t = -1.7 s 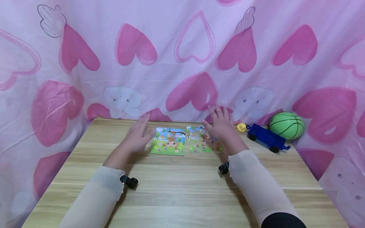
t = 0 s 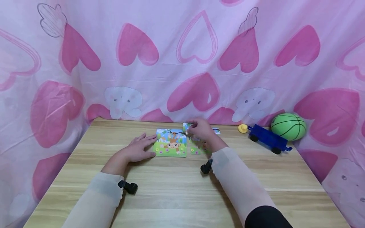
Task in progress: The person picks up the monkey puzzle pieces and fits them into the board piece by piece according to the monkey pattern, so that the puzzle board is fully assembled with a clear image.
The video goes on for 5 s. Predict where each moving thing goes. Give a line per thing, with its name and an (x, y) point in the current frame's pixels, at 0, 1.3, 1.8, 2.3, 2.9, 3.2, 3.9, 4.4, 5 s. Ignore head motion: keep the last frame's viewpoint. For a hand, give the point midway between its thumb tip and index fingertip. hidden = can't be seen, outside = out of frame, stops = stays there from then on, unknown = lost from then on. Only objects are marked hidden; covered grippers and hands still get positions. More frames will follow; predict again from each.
puzzle corner piece with cloud and sky: (188, 127) (162, 132) stops
puzzle edge piece with tree branch: (203, 131) (203, 131) (203, 131) (203, 130) (202, 130) (202, 130) (203, 128) (193, 128) (175, 131)
right hand: (187, 126) (161, 135) (163, 131) (196, 123) (206, 128) (206, 129) (205, 128) (194, 126) (176, 130)

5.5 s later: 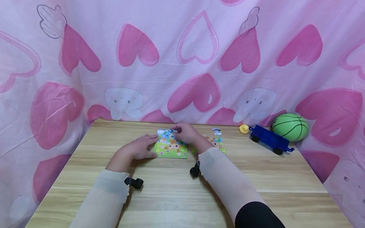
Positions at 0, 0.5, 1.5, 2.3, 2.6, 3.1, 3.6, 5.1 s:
puzzle corner piece with branch and leaves: (217, 132) (217, 132) (217, 132) (217, 132) (217, 132) (217, 131) (217, 131) (201, 128)
right hand: (172, 133) (171, 134) (169, 135) (179, 129) (197, 126) (221, 128) (218, 130) (199, 127)

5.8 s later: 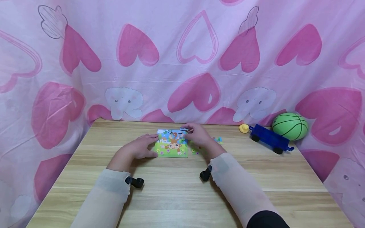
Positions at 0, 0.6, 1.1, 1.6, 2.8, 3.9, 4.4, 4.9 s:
puzzle edge piece with white house: hidden hidden hidden hidden (195, 139) (196, 138) (195, 137) (183, 137)
right hand: (182, 132) (179, 134) (179, 136) (178, 136) (195, 134) (196, 139) (195, 137) (185, 138)

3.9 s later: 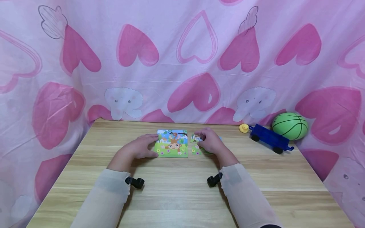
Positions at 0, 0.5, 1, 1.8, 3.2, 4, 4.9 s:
puzzle edge piece with white house: (196, 137) (195, 137) (183, 137) (165, 138) (162, 140) stops
right hand: (196, 139) (195, 137) (185, 137) (166, 139) (161, 142) (170, 133) (203, 133)

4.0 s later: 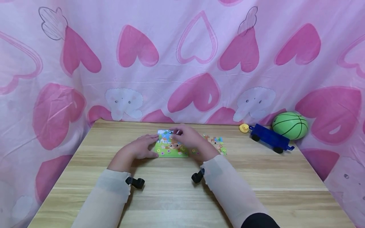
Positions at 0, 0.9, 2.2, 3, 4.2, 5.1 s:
puzzle piece with monkey face: (208, 139) (206, 139) (208, 136) (193, 139) (174, 141) (172, 141)
right hand: (170, 133) (203, 133) (208, 135) (192, 134) (172, 137) (170, 143)

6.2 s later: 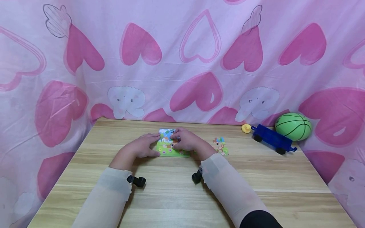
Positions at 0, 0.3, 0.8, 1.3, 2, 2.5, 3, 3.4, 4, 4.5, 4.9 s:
puzzle edge piece with monkey ear: (218, 140) (218, 140) (218, 140) (218, 140) (218, 140) (219, 140) (220, 139) (222, 137) (206, 136) (185, 135) (184, 139)
right hand: (171, 143) (170, 143) (172, 141) (185, 131) (219, 132) (222, 138) (222, 139) (222, 138) (207, 134) (188, 132) (184, 138)

